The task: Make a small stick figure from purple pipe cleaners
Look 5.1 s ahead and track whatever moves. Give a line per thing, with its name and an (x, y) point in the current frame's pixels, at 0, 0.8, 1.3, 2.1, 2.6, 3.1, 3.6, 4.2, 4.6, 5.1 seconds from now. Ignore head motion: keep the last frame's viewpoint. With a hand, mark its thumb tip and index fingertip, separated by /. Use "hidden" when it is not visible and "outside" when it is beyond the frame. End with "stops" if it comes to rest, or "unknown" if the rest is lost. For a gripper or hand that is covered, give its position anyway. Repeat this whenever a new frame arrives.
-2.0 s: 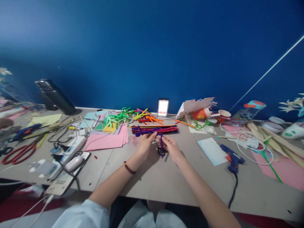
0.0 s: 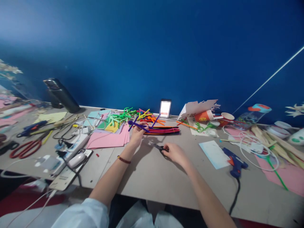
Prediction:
purple pipe cleaner stick figure: (141, 126) (143, 126) (144, 127) stops
small black-handled scissors: (161, 148) (167, 146) (167, 145) (166, 146) (167, 145) (167, 145) (167, 145) (167, 145) (167, 144) (167, 142)
left hand: (148, 127)/(145, 123) (151, 131)/(147, 125) (152, 132)/(150, 126) (155, 135)/(152, 129) (155, 133)/(150, 128) stops
right hand: (163, 152)/(164, 151) (162, 147)/(165, 147) (163, 146)/(166, 148) (162, 147)/(166, 149) (162, 145)/(168, 148) (162, 145)/(168, 148) (162, 146)/(167, 148) (162, 145)/(167, 147) (162, 144)/(168, 147) (163, 142)/(168, 145)

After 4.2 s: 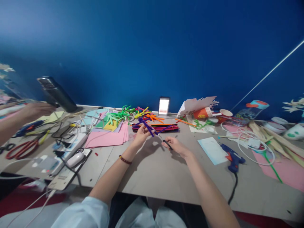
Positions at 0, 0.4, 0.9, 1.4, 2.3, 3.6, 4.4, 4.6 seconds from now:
purple pipe cleaner stick figure: (146, 125) (146, 126) (145, 125) (143, 127) (151, 130) (147, 129) (149, 132) (149, 131)
small black-handled scissors: (166, 142) (167, 142) (166, 140) (167, 138) (167, 137) (161, 147) stops
left hand: (154, 131)/(150, 127) (154, 131)/(150, 128) (153, 130)/(150, 126) (154, 132)/(152, 130) (160, 141)/(158, 136) (158, 134)/(156, 132) (160, 136)/(159, 135) (159, 136)/(158, 135)
right hand: (161, 143)/(166, 145) (161, 142)/(167, 144) (162, 140)/(167, 142) (162, 138)/(166, 138) (164, 140)/(165, 140) (161, 148)/(161, 144) (164, 136)/(162, 135) (163, 136)/(162, 135)

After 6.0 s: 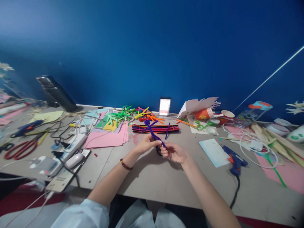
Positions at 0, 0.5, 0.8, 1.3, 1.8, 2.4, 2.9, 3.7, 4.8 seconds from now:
purple pipe cleaner stick figure: (152, 134) (149, 132) (148, 132) (149, 131) (150, 130) (141, 129) (139, 128) (141, 129) (145, 131)
small black-handled scissors: (160, 150) (160, 150) (160, 150) (160, 150) (160, 150) (160, 147) (160, 144) (163, 141) (162, 141)
left hand: (162, 143)/(161, 141) (160, 137)/(157, 137) (160, 137)/(158, 137) (160, 138)/(158, 137) (160, 138)/(159, 137) (154, 130)/(151, 134) (148, 126)/(149, 127) (151, 128)/(150, 128) (155, 131)/(152, 131)
right hand: (163, 145)/(163, 146) (163, 139)/(162, 137) (164, 139)/(162, 140) (162, 140)/(162, 139) (163, 139)/(161, 139) (162, 147)/(161, 146) (165, 145)/(162, 143) (159, 140)/(161, 141) (157, 141)/(160, 143)

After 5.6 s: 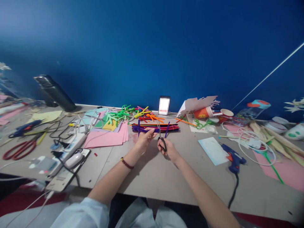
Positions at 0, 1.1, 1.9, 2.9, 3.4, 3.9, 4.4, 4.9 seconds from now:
purple pipe cleaner stick figure: (144, 130) (145, 130) (144, 130) (142, 130) (141, 127) (149, 129) (150, 130) (154, 133)
small black-handled scissors: (161, 140) (162, 140) (163, 139) (165, 143) stops
short purple pipe cleaner piece: (167, 129) (167, 129) (167, 129) (167, 129) (166, 130) (169, 126) (176, 124) (184, 123)
left hand: (154, 130)/(152, 131) (154, 130)/(150, 133) (153, 129)/(149, 133) (149, 127)/(147, 124) (147, 125)/(149, 127) (150, 126)/(154, 127) (151, 128)/(155, 130) (155, 131)/(158, 136)
right hand: (158, 139)/(159, 145) (160, 139)/(159, 146) (162, 137)/(159, 144) (164, 146)/(168, 145) (168, 140)/(169, 140) (169, 131)/(170, 134) unknown

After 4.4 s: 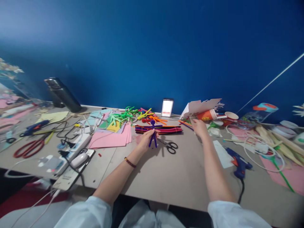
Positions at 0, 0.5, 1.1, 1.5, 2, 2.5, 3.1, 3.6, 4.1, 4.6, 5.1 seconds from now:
purple pipe cleaner stick figure: (153, 132) (157, 135) (160, 135) (159, 134) (159, 134) (159, 135) (160, 134) (160, 135) (159, 135) (160, 132) (160, 132)
short purple pipe cleaner piece: (179, 127) (188, 125) (188, 125) (188, 125) (188, 125) (188, 125) (188, 125) (188, 125) (188, 125) (188, 125) (185, 125)
left hand: (155, 130)/(159, 132) (159, 133)/(162, 138) (157, 131)/(165, 138) (160, 134)/(162, 136) (159, 133)/(162, 135) (159, 133)/(161, 136) (159, 133)/(163, 135) (159, 134)/(161, 136) (159, 134)/(161, 137) (160, 134)/(161, 136) (161, 136)/(160, 133)

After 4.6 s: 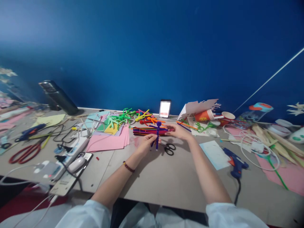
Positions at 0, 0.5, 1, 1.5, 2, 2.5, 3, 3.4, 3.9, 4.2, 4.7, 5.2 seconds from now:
purple pipe cleaner stick figure: (158, 134) (158, 134) (157, 131) (157, 131) (155, 130) (154, 131) (154, 133) (159, 135) (164, 142) (165, 143) (157, 136) (152, 132)
short purple pipe cleaner piece: (185, 127) (183, 126) (182, 118) (161, 131) (159, 131) (158, 132) (160, 132) (161, 135) (164, 138) (164, 138) hidden hidden
left hand: (157, 136)/(159, 138) (159, 138)/(158, 135) (159, 138)/(159, 133) (158, 137)/(158, 133) (155, 134)/(157, 133) (152, 131)/(154, 134) (154, 134)/(153, 135) (157, 136)/(157, 137) (162, 142)/(161, 144) (163, 142)/(161, 144) (157, 137)/(156, 138) (149, 131)/(149, 132)
right hand: (166, 133)/(164, 127) (183, 129)/(183, 127) (183, 123)/(182, 122) (164, 133)/(165, 135) stops

